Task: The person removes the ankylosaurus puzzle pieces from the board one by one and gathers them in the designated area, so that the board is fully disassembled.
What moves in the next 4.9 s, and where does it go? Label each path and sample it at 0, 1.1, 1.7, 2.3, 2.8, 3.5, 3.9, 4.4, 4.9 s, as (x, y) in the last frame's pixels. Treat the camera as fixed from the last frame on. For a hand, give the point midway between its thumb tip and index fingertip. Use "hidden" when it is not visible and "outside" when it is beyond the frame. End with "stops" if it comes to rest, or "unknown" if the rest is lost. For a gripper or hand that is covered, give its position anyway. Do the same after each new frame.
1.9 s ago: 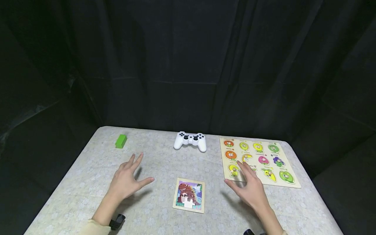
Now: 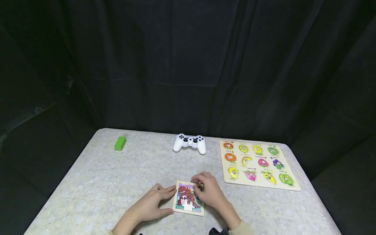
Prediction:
right hand: (199, 180) (191, 183) (188, 183) (187, 182) (187, 182) (186, 185) stops

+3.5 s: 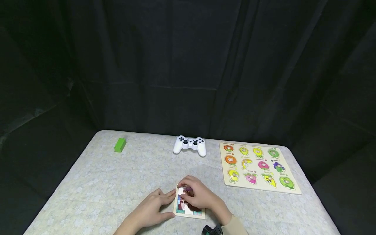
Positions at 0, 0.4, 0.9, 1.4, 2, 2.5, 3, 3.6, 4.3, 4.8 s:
pink jigsaw corner piece with red tail club: (182, 191) (181, 191) (182, 191) (182, 191) (182, 191) (181, 191) (181, 191) (181, 189) (204, 184) (213, 191)
right hand: (186, 187) (186, 188) (186, 189) (186, 188) (187, 188) (186, 187) (187, 187) (188, 184) (210, 180) (219, 187)

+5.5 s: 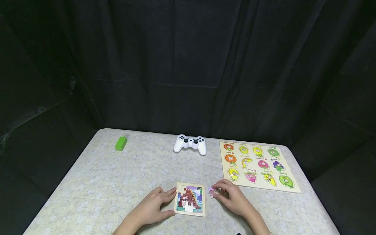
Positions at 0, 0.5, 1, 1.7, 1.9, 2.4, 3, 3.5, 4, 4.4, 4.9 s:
right hand: (217, 188) (218, 188) (218, 185) (206, 179) (200, 179) (190, 187) (191, 188) stops

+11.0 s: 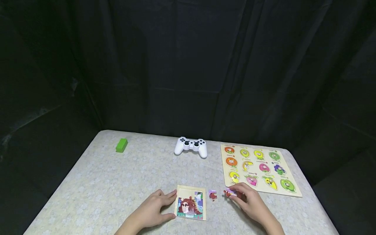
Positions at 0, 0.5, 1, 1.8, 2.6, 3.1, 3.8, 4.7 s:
right hand: (233, 189) (233, 191) (233, 191) (206, 195) (199, 196) (201, 193) stops

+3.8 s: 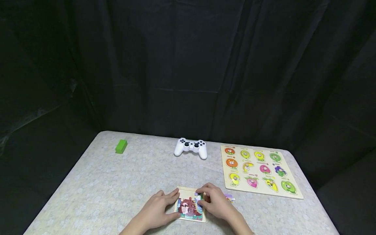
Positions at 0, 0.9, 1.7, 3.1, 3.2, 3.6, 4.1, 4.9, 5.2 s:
purple and green jigsaw corner piece: (199, 196) (198, 196) (200, 195) (244, 200) stops
right hand: (202, 194) (203, 193) (206, 190) (248, 196) (247, 196) (248, 196) (249, 194) (197, 193) (188, 199)

